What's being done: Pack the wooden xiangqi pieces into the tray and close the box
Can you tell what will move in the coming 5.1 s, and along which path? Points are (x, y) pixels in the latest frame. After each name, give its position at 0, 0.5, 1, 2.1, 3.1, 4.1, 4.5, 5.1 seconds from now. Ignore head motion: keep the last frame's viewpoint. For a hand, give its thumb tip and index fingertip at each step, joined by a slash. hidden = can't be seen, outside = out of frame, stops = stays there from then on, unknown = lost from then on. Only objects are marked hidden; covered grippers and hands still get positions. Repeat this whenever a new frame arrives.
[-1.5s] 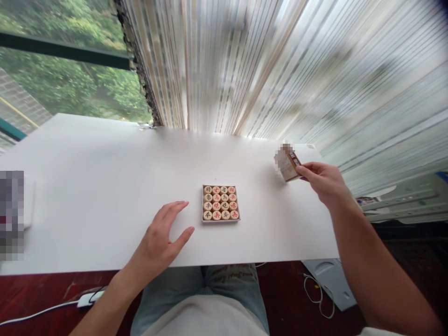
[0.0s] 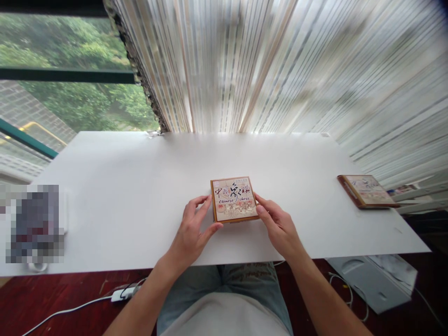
left hand: (220, 224)/(213, 194) (219, 221)/(213, 195) (217, 221)/(213, 196) (224, 208)/(222, 187) (229, 210)/(228, 186) (228, 207)/(227, 185) (228, 207)/(226, 185) (226, 221)/(221, 190)
right hand: (257, 206)/(251, 193) (253, 206)/(246, 193) (249, 209)/(245, 195) (241, 212)/(237, 184) (231, 217)/(227, 187) (231, 212)/(226, 187) stops

